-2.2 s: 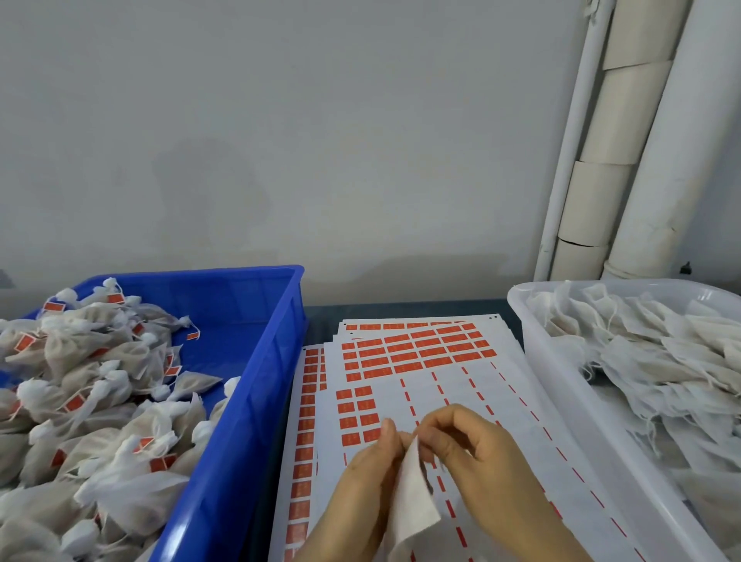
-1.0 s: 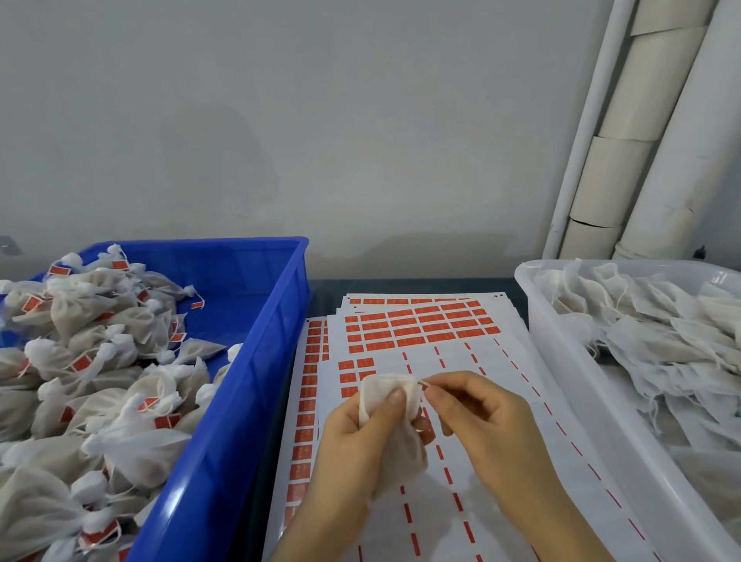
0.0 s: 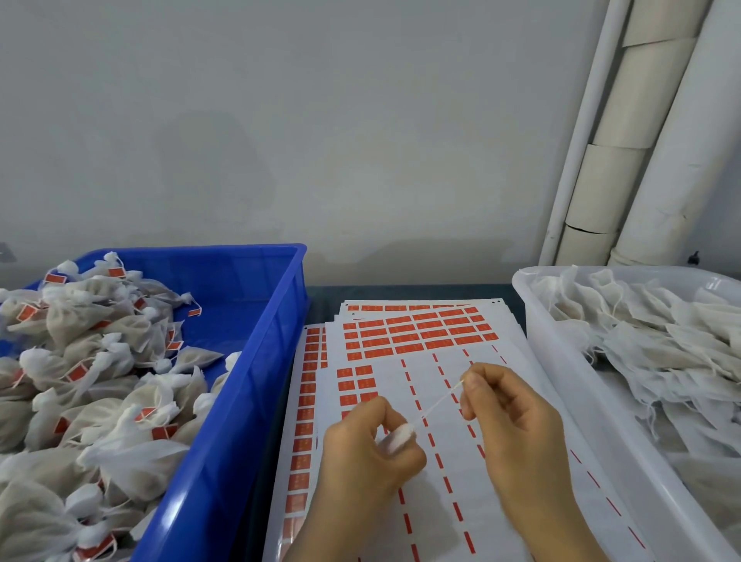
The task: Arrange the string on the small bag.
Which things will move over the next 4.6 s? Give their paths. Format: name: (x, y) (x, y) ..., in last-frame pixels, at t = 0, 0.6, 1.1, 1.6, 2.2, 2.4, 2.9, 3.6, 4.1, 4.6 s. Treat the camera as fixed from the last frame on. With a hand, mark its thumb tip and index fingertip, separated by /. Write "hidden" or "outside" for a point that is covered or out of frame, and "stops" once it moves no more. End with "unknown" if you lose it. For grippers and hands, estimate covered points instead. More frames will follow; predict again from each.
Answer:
small white drawstring bag: (396, 443) (411, 439) (426, 436) (403, 449) (395, 450) (387, 437) (386, 447) (408, 486) (405, 478) (402, 486)
left hand: (418, 436)/(403, 429) (428, 423)/(422, 466) (421, 401)/(459, 468) (394, 422)/(402, 431) (400, 434)/(401, 435) (367, 407)/(360, 409) (381, 393)/(397, 391) (415, 427)/(422, 434) (406, 410)/(406, 409) (389, 401)/(399, 400)
right hand: (471, 370)/(461, 383) (462, 374)/(444, 382) (428, 397)/(418, 390) (423, 431)/(420, 438) (398, 441)/(403, 449) (390, 433)/(401, 437) (384, 429)/(388, 428) (413, 415)/(405, 403) (411, 411)/(399, 397) (406, 406)/(399, 398)

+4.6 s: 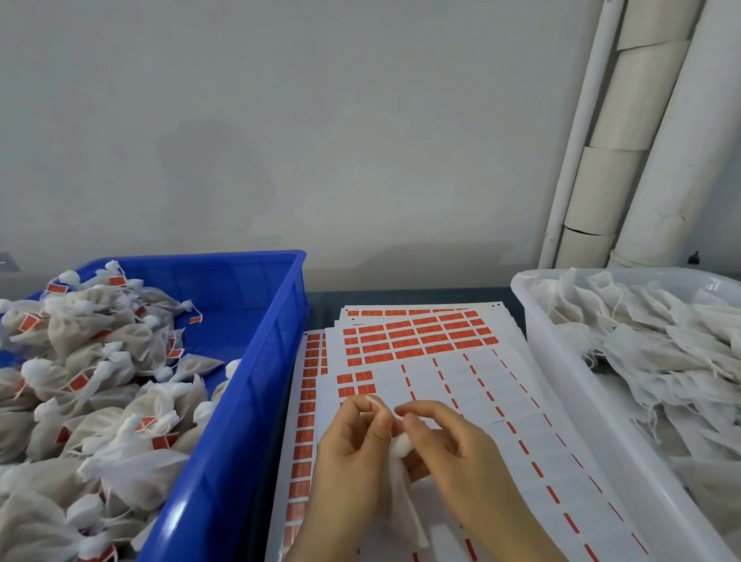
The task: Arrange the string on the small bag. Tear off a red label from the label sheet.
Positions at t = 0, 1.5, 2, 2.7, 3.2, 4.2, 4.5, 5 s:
small white drawstring bag: (402, 492) (433, 484) (447, 532) (426, 539) hidden hidden hidden hidden
white sheet of red labels: (463, 475) (463, 475) (463, 475) (463, 475) (463, 475) (456, 451) (458, 443) (456, 443)
red label: (360, 420) (360, 420) (360, 420) (360, 420) (360, 420) (390, 397) (393, 402) (394, 404)
left hand: (388, 407)/(398, 406) (462, 450)/(452, 444) (446, 448)/(477, 487) (437, 458)/(457, 466) (298, 399)/(305, 399) (370, 399)/(374, 408) (378, 406)/(386, 405) (378, 406)/(387, 409)
right hand: (405, 412)/(398, 404) (473, 380)/(470, 407) (477, 377)/(471, 400) (452, 388)/(445, 416) (339, 462)/(387, 390) (384, 411)/(390, 391) (380, 418)/(389, 399) (386, 412)/(384, 409)

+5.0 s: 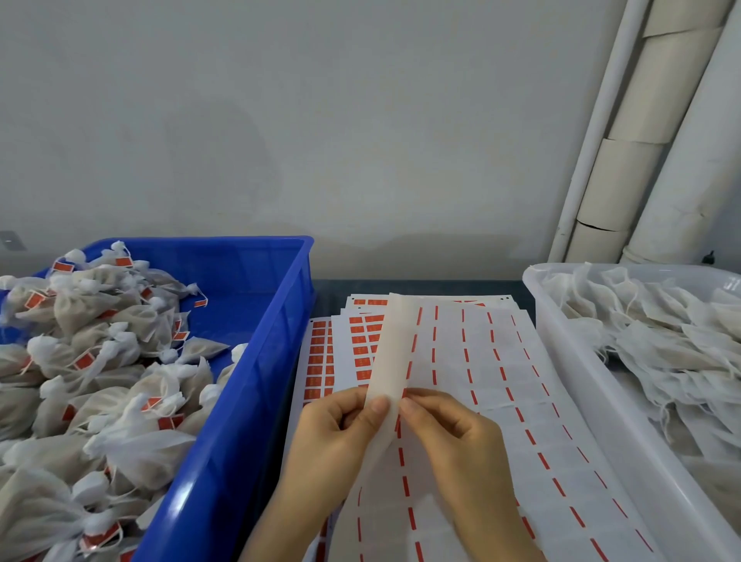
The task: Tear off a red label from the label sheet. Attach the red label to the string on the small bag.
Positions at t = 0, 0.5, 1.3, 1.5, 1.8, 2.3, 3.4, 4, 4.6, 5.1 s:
small white drawstring bag: hidden hidden hidden hidden hidden hidden (407, 498) (429, 512) (417, 511) (419, 515)
white sheet of red labels: (468, 435) (468, 435) (465, 438) (465, 437) (462, 441) (460, 466) stops
red label: (404, 394) (407, 395) (405, 390) (403, 392) (414, 386) (464, 373) (450, 349) (468, 362) (414, 403) (422, 399)
left hand: (388, 395)/(396, 399) (391, 398)/(398, 398) (380, 391)/(388, 395) (386, 396)/(393, 399) (366, 383)/(372, 389) (297, 361)/(302, 338) (423, 406)/(433, 401) (422, 399)/(436, 409) (415, 395)/(430, 394) (416, 399)/(433, 396)
right hand: (396, 402)/(394, 398) (399, 400)/(398, 396) (408, 393)/(405, 387) (401, 392)/(400, 392) (420, 385)/(420, 389) (473, 369)/(467, 371) (430, 395)/(420, 366) (477, 367)/(482, 343) (426, 403)/(422, 387) (426, 404)/(423, 384)

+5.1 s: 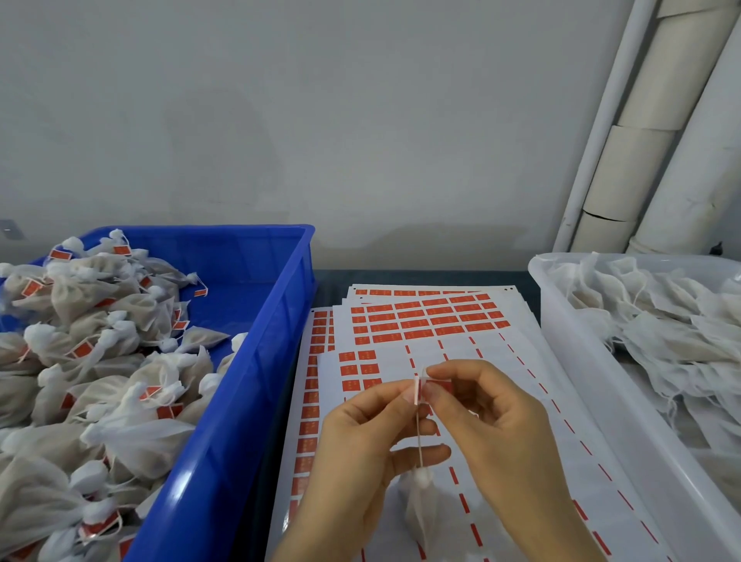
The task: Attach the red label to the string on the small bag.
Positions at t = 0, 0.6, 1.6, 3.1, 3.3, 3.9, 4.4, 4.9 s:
small white drawstring bag: (421, 506) (419, 507) (435, 505) (402, 491) stops
left hand: (419, 389)/(437, 387) (418, 391)/(438, 390) (440, 408)/(450, 385) (422, 392)/(403, 377) (420, 392)/(423, 378) (414, 386)/(425, 379) stops
right hand: (430, 394)/(427, 374) (427, 393)/(425, 371) (427, 380)/(437, 375) (435, 396)/(426, 383) (426, 387)/(426, 384) (430, 391)/(425, 377) (429, 387)/(441, 357) (430, 389)/(432, 366)

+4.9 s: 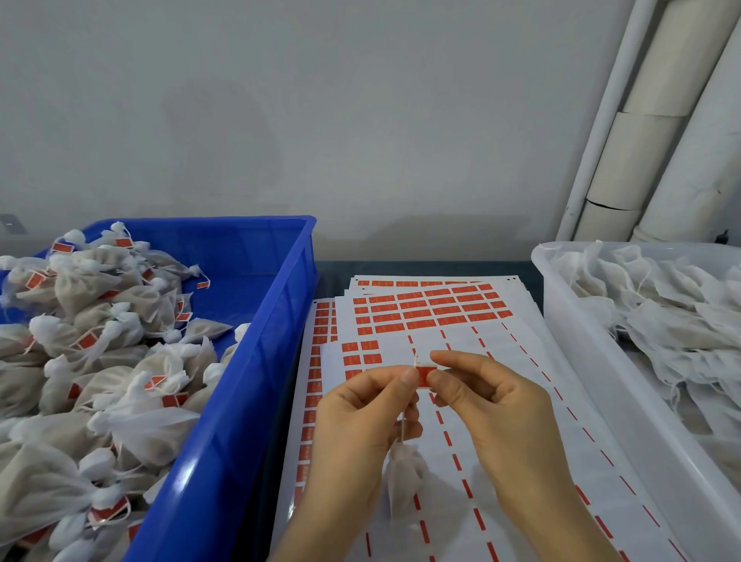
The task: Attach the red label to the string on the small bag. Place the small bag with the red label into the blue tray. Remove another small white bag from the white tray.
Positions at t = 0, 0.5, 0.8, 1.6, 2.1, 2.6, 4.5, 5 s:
small white drawstring bag: (405, 477) (402, 477) (401, 477) (395, 475) (421, 476) (337, 406) (196, 332) (196, 332)
red label: (425, 375) (421, 379) (425, 383) (423, 378) (444, 375) (366, 188) hidden hidden
left hand: (416, 375)/(428, 370) (411, 372)/(425, 369) (420, 373)/(424, 377) (360, 354)/(408, 347) (456, 380)/(456, 375) (374, 203)/(365, 251) unknown
right hand: (433, 376)/(436, 354) (439, 370)/(424, 359) (436, 376)/(431, 375) (436, 375)/(428, 367) (460, 363)/(442, 357) (478, 348)/(451, 344) unknown

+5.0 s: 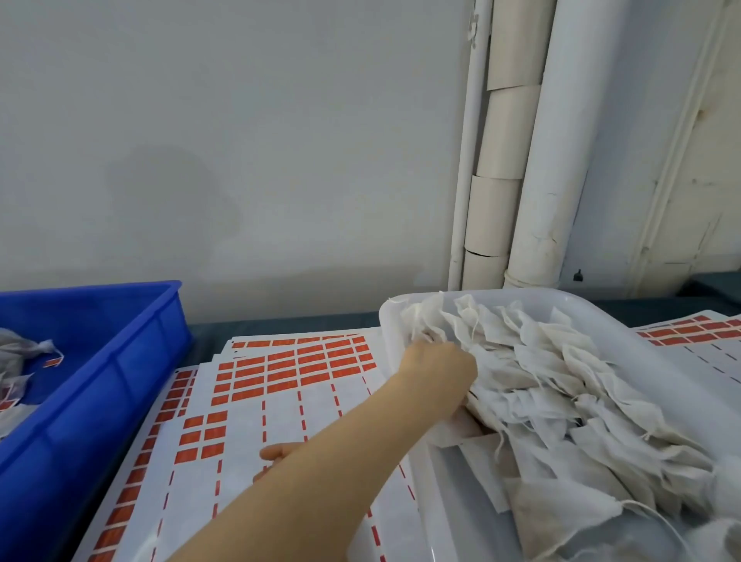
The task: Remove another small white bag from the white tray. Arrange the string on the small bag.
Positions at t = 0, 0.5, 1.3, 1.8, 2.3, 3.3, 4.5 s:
small white drawstring bag: hidden hidden (220, 480) (215, 490) (192, 504) (222, 499) (134, 516)

